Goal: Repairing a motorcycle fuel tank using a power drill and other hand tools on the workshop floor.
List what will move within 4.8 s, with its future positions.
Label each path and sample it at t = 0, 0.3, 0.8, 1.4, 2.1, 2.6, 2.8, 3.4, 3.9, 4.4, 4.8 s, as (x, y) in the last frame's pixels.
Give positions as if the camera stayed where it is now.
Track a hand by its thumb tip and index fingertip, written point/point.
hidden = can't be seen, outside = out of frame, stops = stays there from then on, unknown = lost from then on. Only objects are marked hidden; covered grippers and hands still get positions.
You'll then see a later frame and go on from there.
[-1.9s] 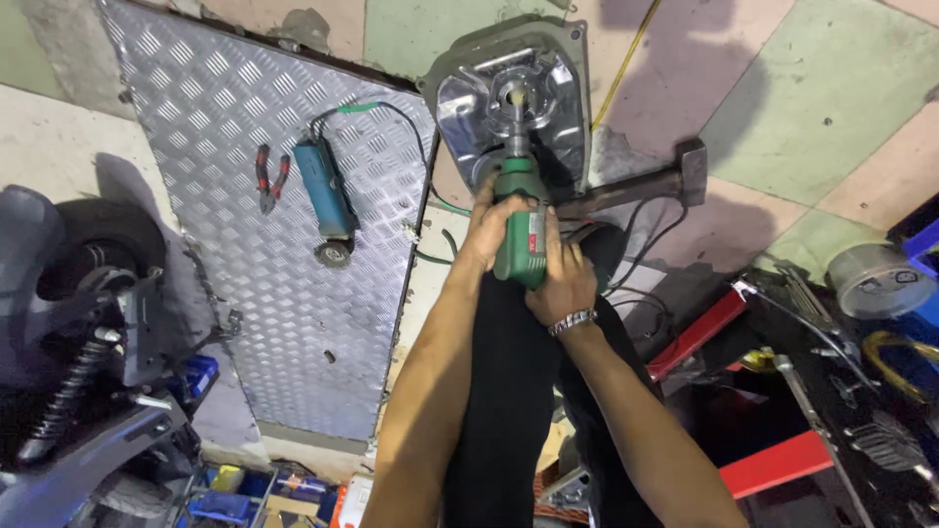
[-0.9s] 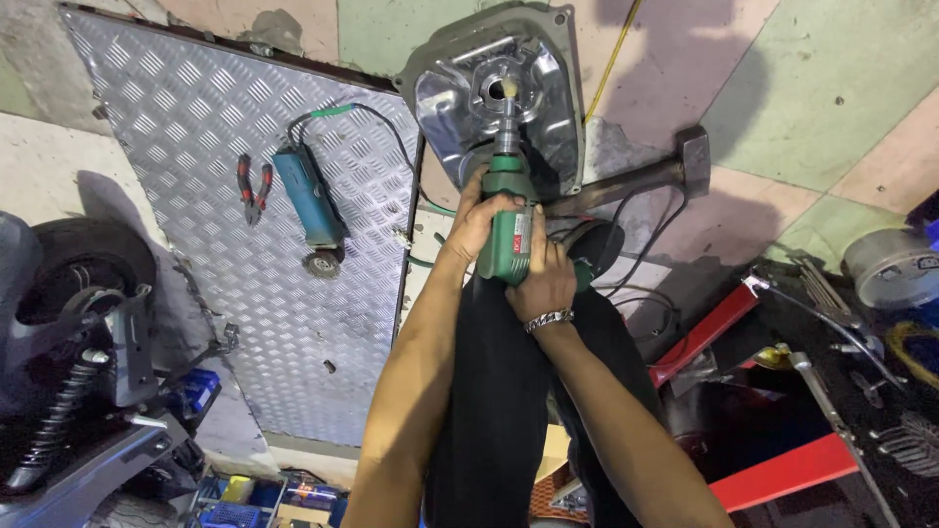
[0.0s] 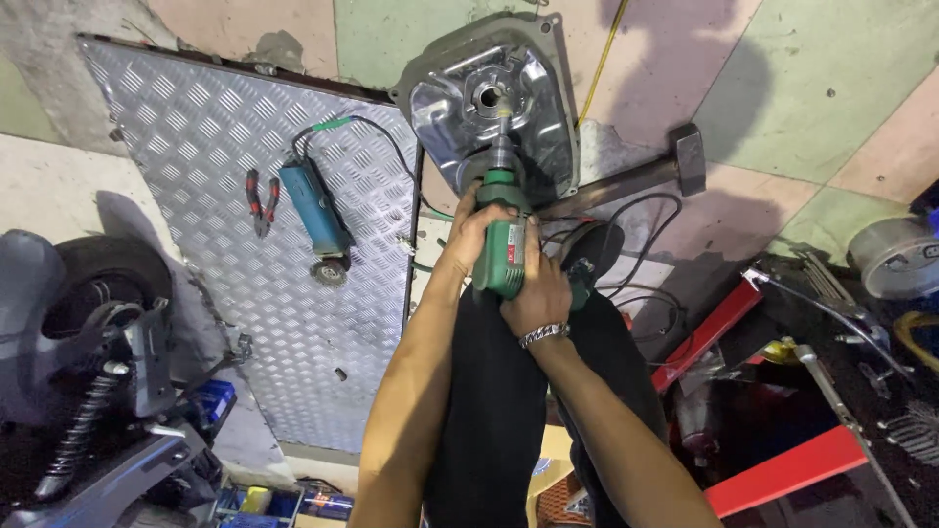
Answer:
green power drill: (502, 232) (490, 225) (491, 224) (475, 201) (533, 249) (527, 252) (541, 247) (538, 244) (541, 242) (543, 243) (537, 261)
left hand: (518, 212)/(493, 183) (508, 202)/(493, 183) (513, 192)/(499, 179) (516, 166)/(504, 168) (562, 220)/(537, 199) (552, 216)/(517, 199) (578, 223)/(544, 199) (572, 217)/(538, 191) (569, 217)/(532, 190) (569, 218)/(529, 192) (562, 232)/(527, 211)
right hand: (513, 288)/(535, 221) (495, 284)/(525, 221) (484, 294)/(523, 229) (447, 266)/(518, 202) (537, 310)/(571, 243) (534, 300)/(561, 237) (538, 299)/(573, 234) (527, 295)/(567, 234) (523, 296)/(570, 236) (519, 298)/(570, 240) (527, 315)/(568, 247)

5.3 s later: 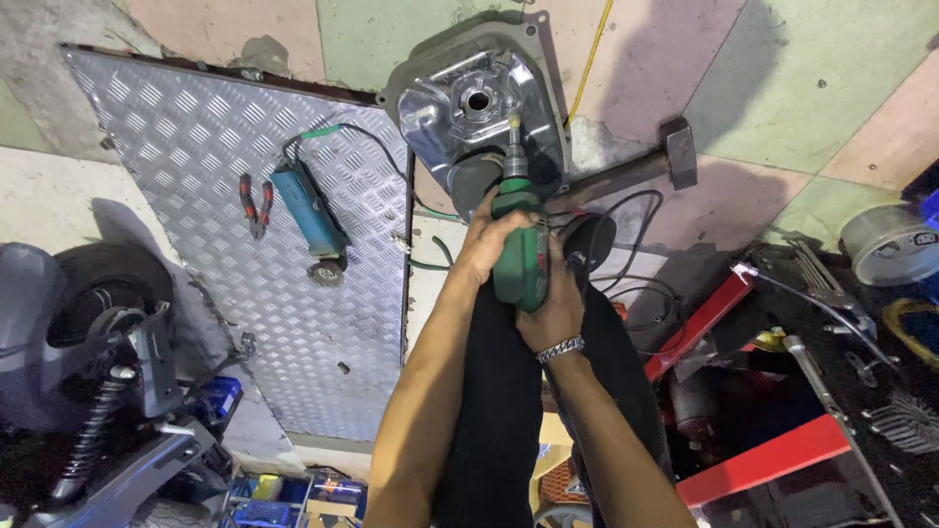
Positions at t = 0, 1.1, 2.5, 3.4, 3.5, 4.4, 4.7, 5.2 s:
green power drill: (519, 246) (516, 242) (494, 228) (508, 234) (523, 238) (578, 227) (575, 147) (572, 122)
left hand: (541, 219)/(517, 190) (524, 218)/(523, 185) (509, 199)/(503, 165) (521, 197)/(515, 171) (535, 199)/(529, 173) (475, 143)/(507, 152) (493, 108)/(512, 116) (482, 88)/(503, 110)
right hand: (520, 296)/(549, 232) (517, 306)/(551, 232) (495, 282)/(530, 219) (508, 282)/(542, 222) (523, 294)/(554, 231) (606, 354)/(603, 262) (595, 248)/(620, 168) (611, 200)/(635, 132)

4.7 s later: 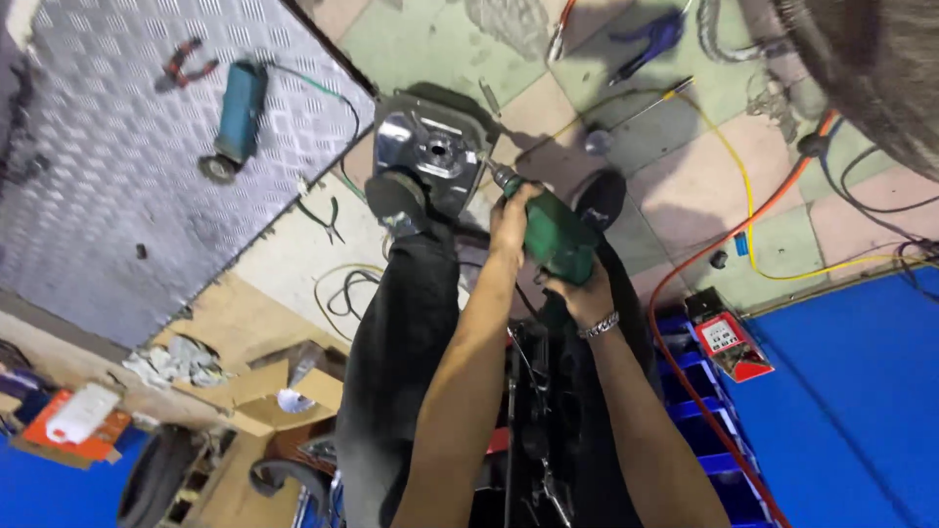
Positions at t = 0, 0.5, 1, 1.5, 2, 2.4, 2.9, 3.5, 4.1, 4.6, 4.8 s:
green power drill: (555, 233) (547, 213) (552, 210) (548, 207) (563, 181) (561, 163) (550, 225) (559, 230) (530, 154) (493, 239) (493, 239)
left hand: (539, 190)/(533, 195) (530, 172)/(518, 183) (535, 165)/(526, 176) (533, 160)/(524, 172) (530, 141)/(523, 154) (526, 129)/(525, 143) (541, 179)/(541, 190) (565, 195)/(532, 189) (543, 175)/(509, 157) (484, 230)/(477, 226) (482, 251)/(473, 242)
right hand: (532, 287)/(561, 255) (545, 268)/(568, 242) (548, 269)/(570, 239) (546, 267)/(572, 241) (575, 235)/(586, 209) (577, 222)/(591, 196) (549, 289)/(564, 262) (553, 273)/(576, 269) (558, 219)/(550, 217) (570, 243)/(577, 229) (569, 246)/(574, 232)

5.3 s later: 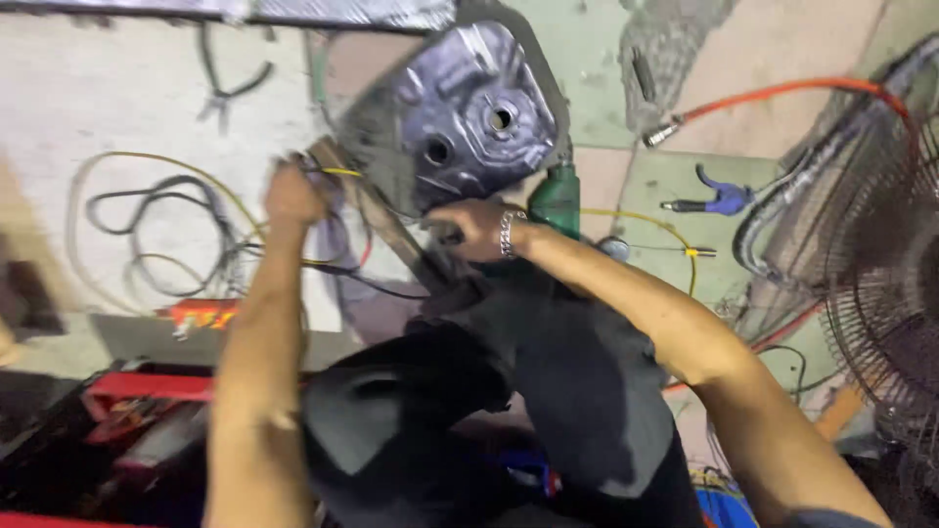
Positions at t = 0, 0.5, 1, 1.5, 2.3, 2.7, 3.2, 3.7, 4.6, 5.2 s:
green-handled pliers: (225, 91) (252, 112) (502, 252) (570, 218) (536, 174) (537, 173) (525, 165) (550, 157) (543, 156) (612, 151)
left hand: (329, 184)/(309, 174) (271, 134)/(241, 123) (460, 264)/(476, 270) (442, 100)/(410, 66) (444, 109)/(403, 70) (442, 107)/(400, 67) (438, 102)/(394, 64) (436, 106)/(391, 68) (433, 95)/(388, 55) (483, 155)/(434, 114)
right hand: (455, 254)/(444, 230) (505, 271)/(504, 245) (538, 268)/(522, 214) (585, 205)/(578, 240) (539, 178)/(543, 184) (534, 164)/(535, 182) (512, 199)/(535, 185) (557, 153)/(559, 173) (534, 142)/(539, 174) (595, 170)/(631, 161)

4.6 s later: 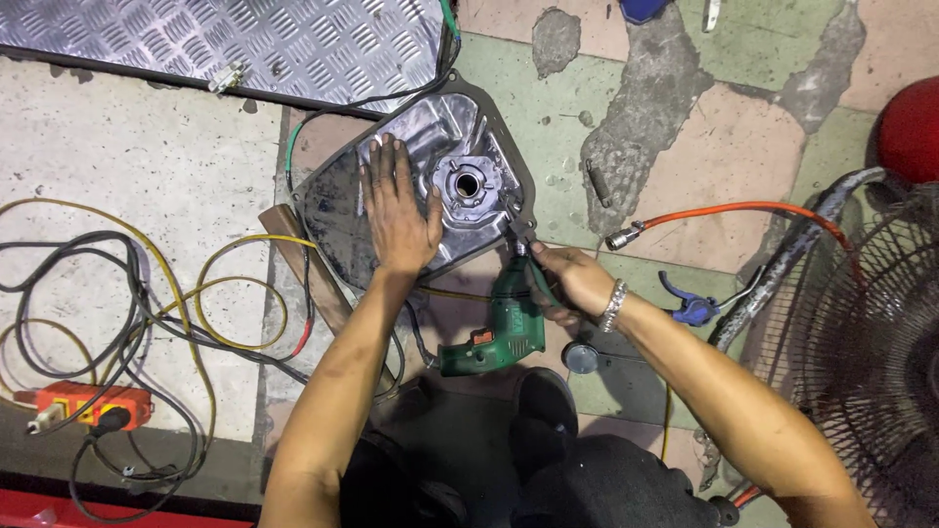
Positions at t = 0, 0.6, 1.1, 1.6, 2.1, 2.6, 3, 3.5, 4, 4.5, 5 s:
green power drill: (512, 318) (512, 318) (550, 309) (720, 319) (621, 336) (597, 321) (627, 297) (701, 228) (711, 193) (625, 315) (560, 319)
green-handled pliers: (534, 261) (589, 264) (591, 250) stops
left hand: (438, 187)/(402, 143) (481, 251)/(440, 204) (587, 308)/(528, 279) (895, 259)/(713, 272) (685, 227)/(627, 238) (625, 228)/(590, 238) (678, 191)/(628, 216) (739, 98)/(651, 144) (659, 114)/(646, 148) (624, 202)/(600, 226) (635, 208)/(591, 224)
right hand: (535, 246)/(536, 278) (584, 281)/(615, 277) (604, 373)/(626, 331) (689, 398)/(687, 354) (627, 380)/(627, 360) (600, 351)/(615, 338) (640, 339)/(658, 324) (739, 255)/(726, 246) (799, 200)/(774, 209) (713, 294)/(760, 290) (534, 382)/(575, 359)

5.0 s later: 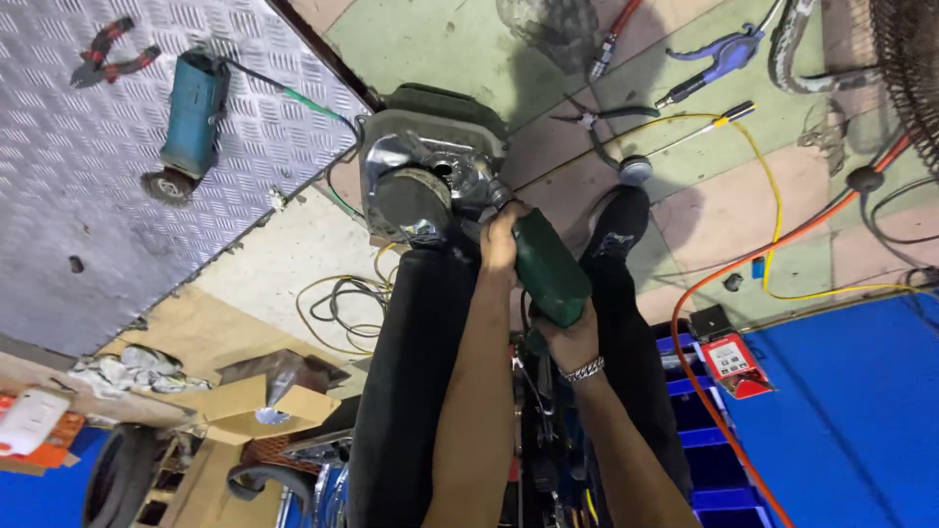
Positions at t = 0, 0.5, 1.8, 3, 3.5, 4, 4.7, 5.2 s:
green power drill: (546, 265) (548, 265) (542, 262) (539, 264) (575, 220) (574, 136) (533, 117) (493, 279)
left hand: (530, 200)/(526, 202) (540, 207)/(537, 217) (533, 202)/(532, 211) (525, 204)/(526, 208) (515, 168)/(531, 169) (492, 132)/(514, 124) (462, 125)/(481, 106) (482, 232)/(488, 221)
right hand: (537, 320)/(562, 287) (526, 324)/(552, 294) (529, 318)/(554, 290) (530, 312)/(554, 280) (582, 279)/(607, 238) (614, 192)/(615, 139) (583, 159)/(555, 92) (496, 343)/(516, 264)

